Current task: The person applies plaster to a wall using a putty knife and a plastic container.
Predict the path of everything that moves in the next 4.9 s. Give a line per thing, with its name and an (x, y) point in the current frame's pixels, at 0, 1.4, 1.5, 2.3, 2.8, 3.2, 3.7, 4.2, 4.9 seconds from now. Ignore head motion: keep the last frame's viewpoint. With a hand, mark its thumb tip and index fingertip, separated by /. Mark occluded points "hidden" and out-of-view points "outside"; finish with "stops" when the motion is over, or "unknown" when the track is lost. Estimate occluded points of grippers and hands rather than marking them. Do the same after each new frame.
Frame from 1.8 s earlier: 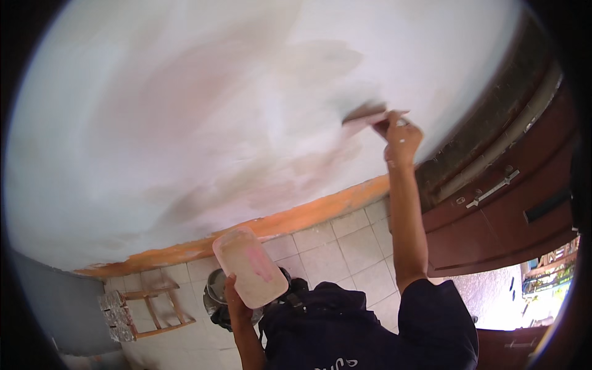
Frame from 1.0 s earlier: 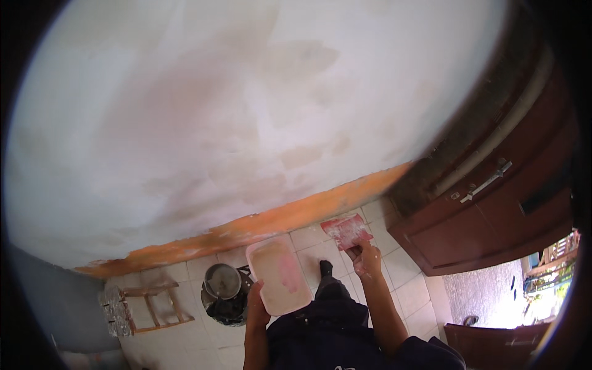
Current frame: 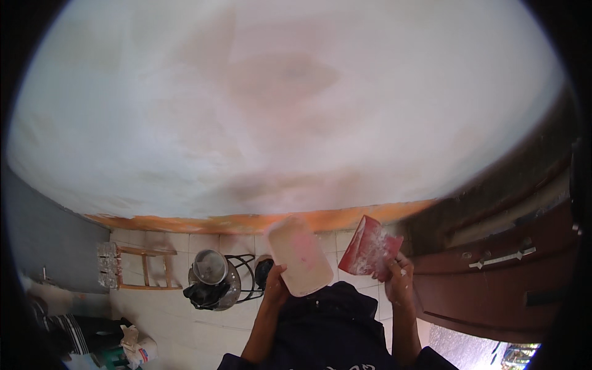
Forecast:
pink plastic container: (299, 256) (301, 256) (302, 257) (301, 262) (303, 264) (303, 264) (293, 258) (286, 255) (256, 256)
red putty knife: (372, 249) (299, 264) (299, 262) (331, 256) (342, 258) (346, 260) (357, 262) (352, 237) (343, 169)
left hand: (283, 267)/(290, 253) (288, 266)/(291, 253) (288, 267)/(292, 254) (283, 267)/(294, 252) (281, 261)/(302, 260) (280, 260)/(302, 259) (267, 255)/(293, 252) (259, 253)/(281, 249) (229, 257)/(250, 249)
right hand: (387, 257)/(380, 254) (308, 272)/(312, 260) (307, 267)/(312, 257) (345, 254)/(346, 249) (357, 249)/(357, 244) (358, 248)/(356, 246) (365, 247)/(365, 243) (363, 243)/(356, 237) (359, 162)/(354, 161)

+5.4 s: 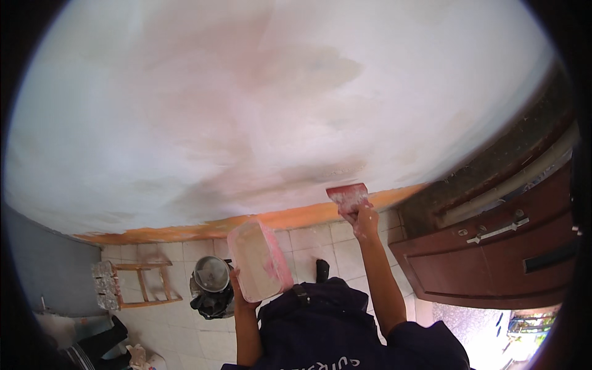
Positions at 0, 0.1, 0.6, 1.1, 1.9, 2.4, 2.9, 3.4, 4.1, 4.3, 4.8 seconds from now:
pink plastic container: (259, 261) (258, 261) (258, 265) (254, 266) (252, 266) (251, 267) (252, 270) (252, 268) (248, 269) stops
red putty knife: (349, 196) (348, 183) (359, 176) (351, 166) (362, 166) (342, 190) (356, 189) (354, 172) (359, 154) (365, 165) (357, 163)
left hand: (234, 270)/(251, 258) (228, 269)/(248, 257) (232, 271)/(250, 258) (232, 275)/(248, 260) (226, 275)/(244, 260) (228, 278)/(243, 262) (230, 280)/(246, 265) (230, 280)/(246, 266) (223, 280)/(241, 265) stops
right hand: (355, 205)/(353, 202) (353, 188)/(351, 186) (369, 189)/(365, 185) (362, 166)/(358, 168) (370, 170)/(365, 171) (348, 196)/(346, 194) (362, 202)/(359, 198) (358, 178)/(355, 176) (374, 154)/(367, 159) (376, 181)/(369, 181) (367, 165)/(363, 166)

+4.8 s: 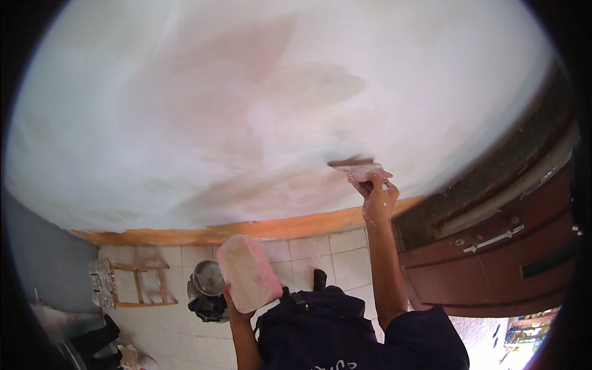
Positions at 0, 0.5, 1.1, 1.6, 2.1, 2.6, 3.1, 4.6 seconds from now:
red putty knife: (360, 171) (352, 186) (344, 199) (359, 177) (347, 180) (349, 203) (357, 197) (353, 210)
right hand: (369, 173)/(365, 174) (359, 189)/(357, 188) (353, 204)/(350, 204) (368, 188)/(362, 187) (357, 178)/(350, 179) (361, 202)/(357, 204) (369, 202)/(362, 204) (364, 208)/(361, 210)

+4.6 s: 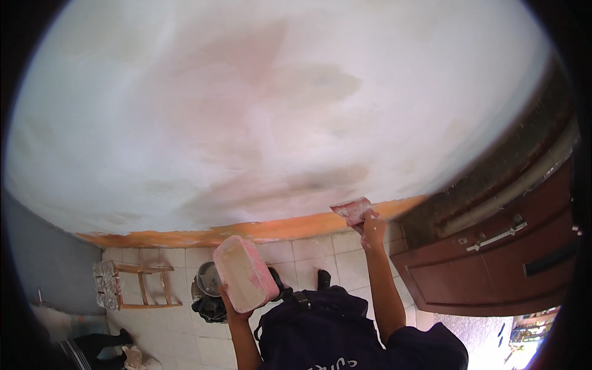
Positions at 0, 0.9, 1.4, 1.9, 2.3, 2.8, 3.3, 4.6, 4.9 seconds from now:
red putty knife: (353, 210) (366, 160) (360, 184) (363, 199) (365, 176) (357, 210) (377, 163) (351, 205) (361, 156)
right hand: (365, 208)/(362, 210) (382, 160)/(376, 163) (372, 186)/(367, 187) (372, 206)/(371, 204) (373, 182)/(369, 181) (365, 210)/(363, 208) (384, 179)/(379, 178) (359, 207)/(356, 206) (378, 156)/(373, 158)

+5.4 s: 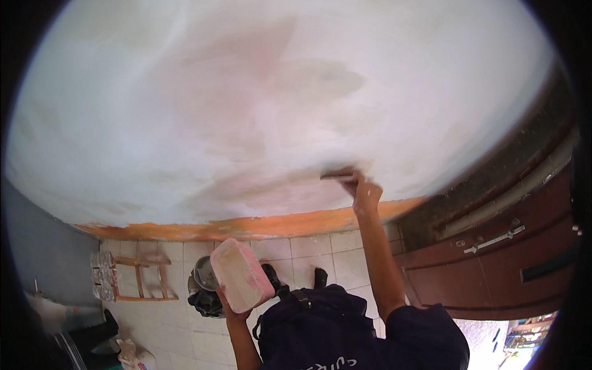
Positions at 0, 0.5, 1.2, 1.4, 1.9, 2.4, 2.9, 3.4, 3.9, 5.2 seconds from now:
red putty knife: (343, 177) (350, 202) (345, 193) (351, 182) (373, 172) (342, 198) (345, 190) (360, 174) (346, 195) (356, 204)
left hand: (219, 287)/(235, 273) (219, 292)/(229, 274) (213, 284)/(229, 271) (210, 283)/(227, 269) (212, 280)/(229, 268) (215, 285)/(230, 272) (213, 284)/(228, 272) stops
right hand: (357, 176)/(353, 180) (362, 198)/(359, 200) (354, 197)/(352, 198) (356, 183)/(356, 180) (380, 188)/(377, 183) (343, 208)/(343, 205) (345, 194)/(344, 192) (364, 179)/(358, 173) (354, 192)/(350, 190) (360, 207)/(359, 205)

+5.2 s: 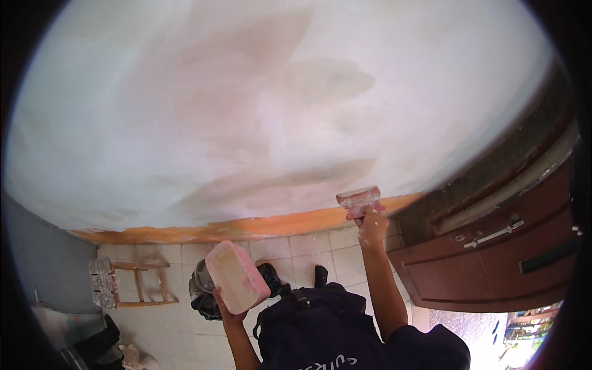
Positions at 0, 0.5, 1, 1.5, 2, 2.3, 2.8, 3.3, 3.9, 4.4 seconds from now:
red putty knife: (360, 202) (376, 161) (377, 161) (343, 187) (354, 204) (346, 161) (351, 205) (364, 168) (343, 186) (359, 200)
right hand: (364, 205)/(363, 203) (384, 175)/(382, 172) (380, 162)/(376, 164) (346, 187)/(345, 186) (360, 204)/(358, 205) (359, 158)/(355, 165) (357, 208)/(356, 205) (371, 175)/(368, 171) (352, 188)/(350, 189) (363, 205)/(360, 206)

